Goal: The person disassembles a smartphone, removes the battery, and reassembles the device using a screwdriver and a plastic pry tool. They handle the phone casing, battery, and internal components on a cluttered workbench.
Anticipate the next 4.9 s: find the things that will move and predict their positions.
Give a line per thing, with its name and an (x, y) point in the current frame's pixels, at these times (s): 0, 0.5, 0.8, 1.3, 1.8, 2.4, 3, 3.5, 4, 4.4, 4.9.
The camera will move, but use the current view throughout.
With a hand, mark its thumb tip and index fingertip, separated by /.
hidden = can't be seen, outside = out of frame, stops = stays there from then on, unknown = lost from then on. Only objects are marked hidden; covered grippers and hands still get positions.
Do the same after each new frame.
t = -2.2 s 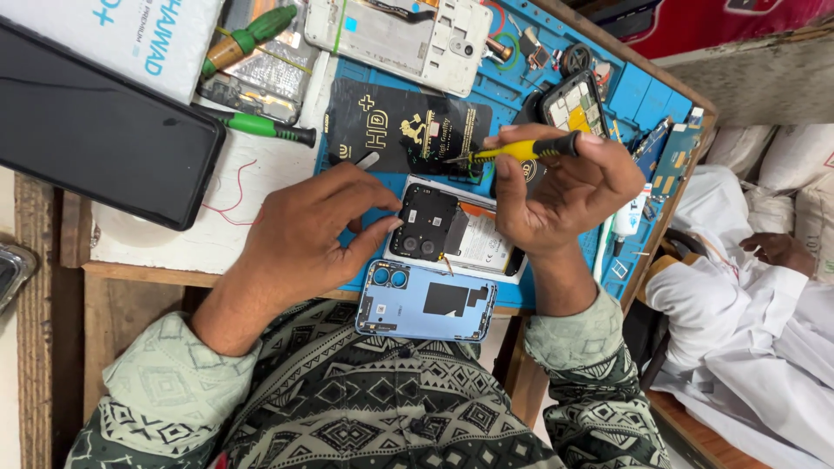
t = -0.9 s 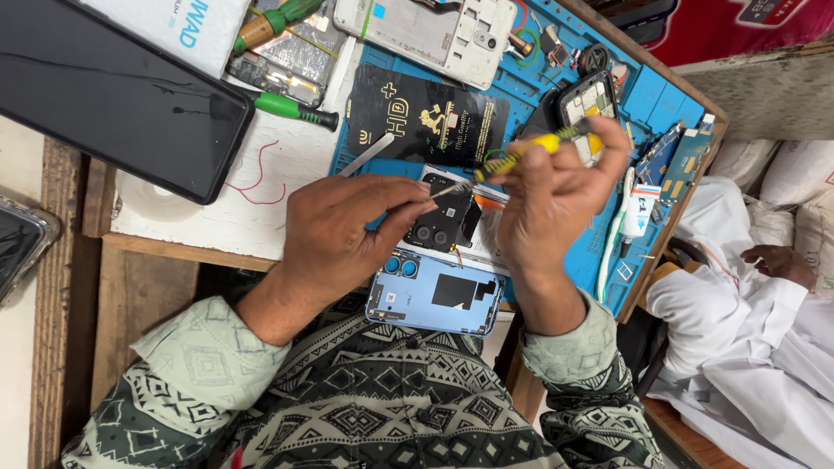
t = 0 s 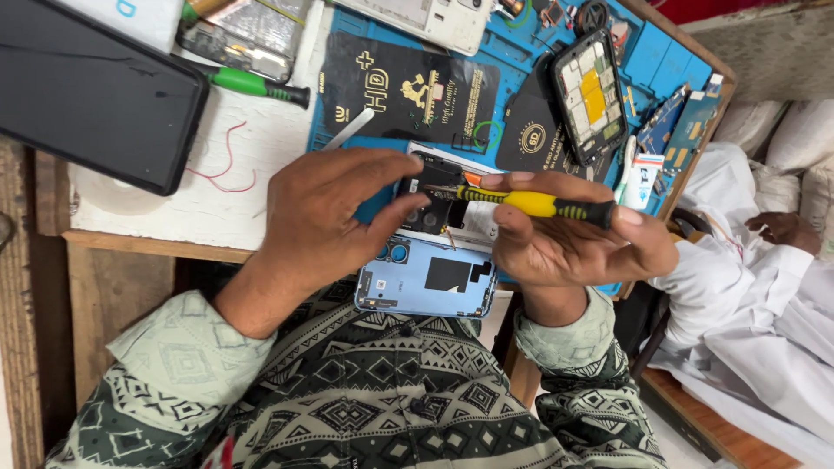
yellow and black screwdriver: (525, 202) (509, 256) (508, 258) (464, 288) (425, 237) (524, 281) (523, 295) (514, 293) (506, 290) (551, 273) (612, 250)
left hand: (418, 200)/(415, 165) (417, 234)/(426, 166) (417, 238)/(425, 172) (388, 259)/(409, 181) (354, 192)/(376, 141) (431, 239)/(470, 158) (411, 218)/(433, 143) (407, 216)/(430, 141) (409, 212)/(429, 140) (383, 148)/(411, 120) (426, 232)/(446, 159)
right hand: (504, 211)/(612, 218) (485, 260)/(568, 272) (486, 262)/(567, 273) (439, 309)/(513, 312) (436, 237)/(455, 232) (485, 295)/(568, 305) (504, 311)/(553, 303) (497, 300)/(539, 299) (501, 293)/(541, 299) (488, 235)/(492, 229) (576, 253)/(687, 263)

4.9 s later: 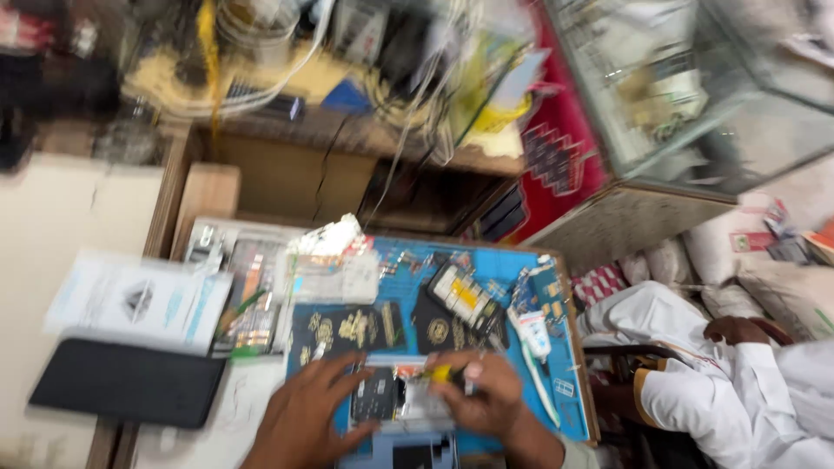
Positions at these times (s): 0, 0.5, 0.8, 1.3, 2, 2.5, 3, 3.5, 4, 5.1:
yellow and black screwdriver: (440, 374) (415, 314) (404, 319) (417, 299) (408, 317) (406, 327) (439, 367) (420, 359) stops
left hand: (369, 425)/(367, 369) (375, 408)/(365, 369) (360, 383)/(355, 371) (355, 366)/(346, 350) (353, 357)/(350, 353) (357, 357)/(353, 352) (370, 385)/(374, 373) (369, 396)/(384, 367) (374, 390)/(382, 375) (381, 384)/(386, 369)
right hand: (434, 387)/(468, 362) (414, 323)/(442, 300) (404, 328)/(425, 304) (414, 305)/(444, 275) (407, 322)/(438, 288) (406, 340)/(435, 310) (441, 375)/(466, 357) (418, 388)/(440, 349) (426, 380)/(441, 348) (412, 385)/(432, 351)

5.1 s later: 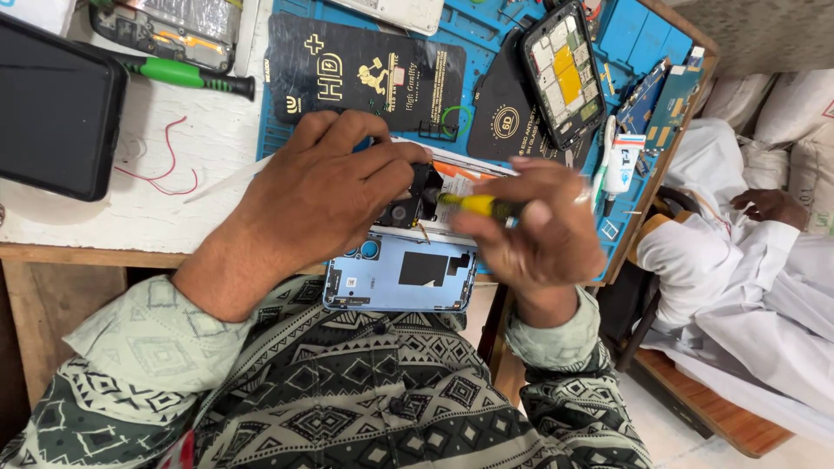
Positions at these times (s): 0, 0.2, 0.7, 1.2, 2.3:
yellow and black screwdriver: (478, 205) (459, 216) (456, 217) (463, 216) (518, 205)
left hand: (387, 194)/(403, 177) (394, 191)/(406, 171) (398, 192)/(404, 170) (405, 199)/(404, 173) (398, 205)/(394, 179)
right hand: (452, 237)/(524, 214) (444, 242)/(517, 214) (442, 243)/(514, 215) (445, 237)/(522, 216) (485, 214)/(591, 218)

